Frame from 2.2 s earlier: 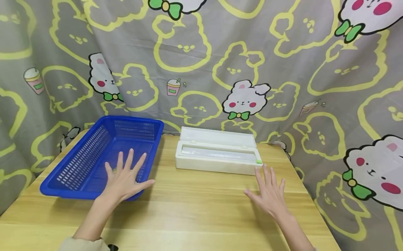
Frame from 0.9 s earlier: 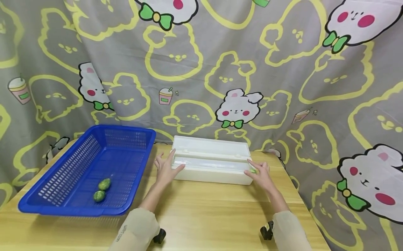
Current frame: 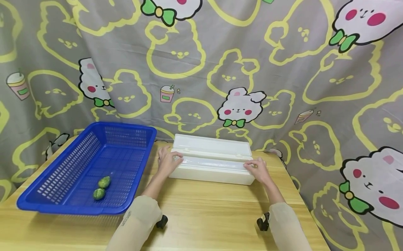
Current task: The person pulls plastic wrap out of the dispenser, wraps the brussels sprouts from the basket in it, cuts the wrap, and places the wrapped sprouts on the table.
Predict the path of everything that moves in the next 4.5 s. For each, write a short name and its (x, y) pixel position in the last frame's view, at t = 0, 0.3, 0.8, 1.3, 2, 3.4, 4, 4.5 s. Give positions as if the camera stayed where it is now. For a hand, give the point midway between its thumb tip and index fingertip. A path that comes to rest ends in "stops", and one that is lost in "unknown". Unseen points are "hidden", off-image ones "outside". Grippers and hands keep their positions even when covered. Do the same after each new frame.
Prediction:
clear plastic wrap sheet: (213, 163) (214, 163) (213, 161) (214, 160) (216, 158) (220, 145) (222, 138) (226, 134)
left hand: (183, 159) (185, 159) (184, 156) (185, 154) (183, 152) (184, 129) (185, 118) (186, 111)
right hand: (246, 166) (244, 169) (245, 163) (246, 160) (251, 158) (262, 136) (269, 127) (278, 122)

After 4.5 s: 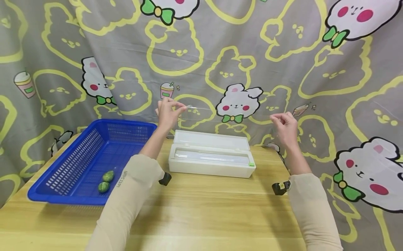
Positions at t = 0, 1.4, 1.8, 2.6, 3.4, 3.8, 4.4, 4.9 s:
clear plastic wrap sheet: (224, 129) (227, 150) (224, 176) (213, 197) (214, 201) stops
left hand: (185, 107) (179, 137) (173, 184) (170, 230) (170, 239) (164, 247) (172, 228) (179, 224)
right hand: (273, 116) (292, 153) (287, 190) (260, 235) (257, 245) (256, 242) (253, 231) (246, 226)

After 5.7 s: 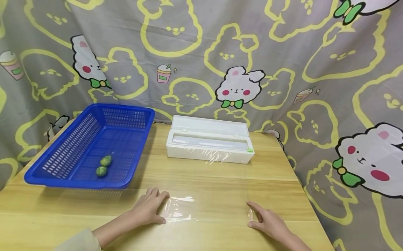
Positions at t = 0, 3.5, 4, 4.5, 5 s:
round green brussels sprout: (101, 172) (107, 152) (135, 156) (172, 174) (198, 181)
left hand: (166, 212) (110, 155) (136, 159) (175, 178) (201, 186)

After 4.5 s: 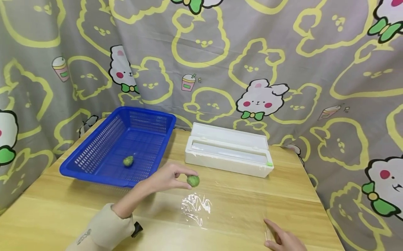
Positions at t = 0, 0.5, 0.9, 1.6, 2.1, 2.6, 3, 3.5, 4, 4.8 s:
clear plastic wrap sheet: (225, 200) (225, 200) (225, 200) (225, 200) (225, 200) (225, 200) (227, 197) (225, 197) (226, 194) (225, 192)
round green brussels sprout: (193, 181) (217, 190) (221, 203) (224, 209) (223, 207) stops
left hand: (195, 184) (218, 195) (223, 208) (225, 213) (225, 211) (189, 228) (184, 230) (183, 223) (185, 208) (185, 196)
right hand: (266, 233) (266, 234) (266, 234) (266, 233) (266, 232) (267, 232) (272, 236) (266, 240) (267, 222) (263, 214)

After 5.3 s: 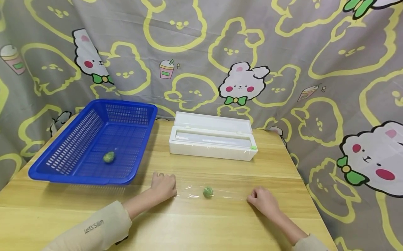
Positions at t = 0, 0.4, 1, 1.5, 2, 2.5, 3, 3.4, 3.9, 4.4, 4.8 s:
clear plastic wrap sheet: (212, 181) (212, 181) (212, 181) (212, 177) (211, 174) (211, 171) (210, 168) (210, 166) stops
round green brussels sprout: (208, 192) (208, 192) (209, 195) (209, 190) (208, 185) (208, 181) (207, 177) (206, 172) (207, 169) (208, 165) (207, 164)
left hand: (171, 190) (176, 190) (207, 197) (208, 193) (208, 183) (208, 182) (205, 177) (206, 176) (206, 170) (208, 166) (205, 166)
right hand: (254, 201) (255, 200) (222, 198) (209, 193) (209, 187) (209, 178) (208, 180) (208, 175) (208, 171) (207, 167) (208, 165)

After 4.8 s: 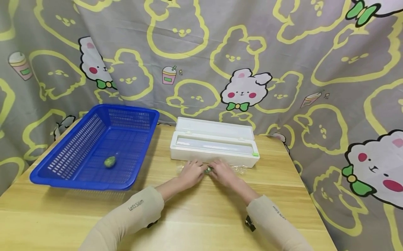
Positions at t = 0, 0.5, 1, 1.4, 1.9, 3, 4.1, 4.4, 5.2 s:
green slide cutter tab: (256, 154) (256, 154) (256, 154) (256, 154) (256, 154) hidden hidden hidden (246, 155)
left hand: (206, 172) (206, 174) (207, 172) (210, 167) (222, 165) (254, 164) (254, 161) (251, 161) (246, 162)
right hand: (209, 171) (211, 171) (232, 164) (252, 151) stops

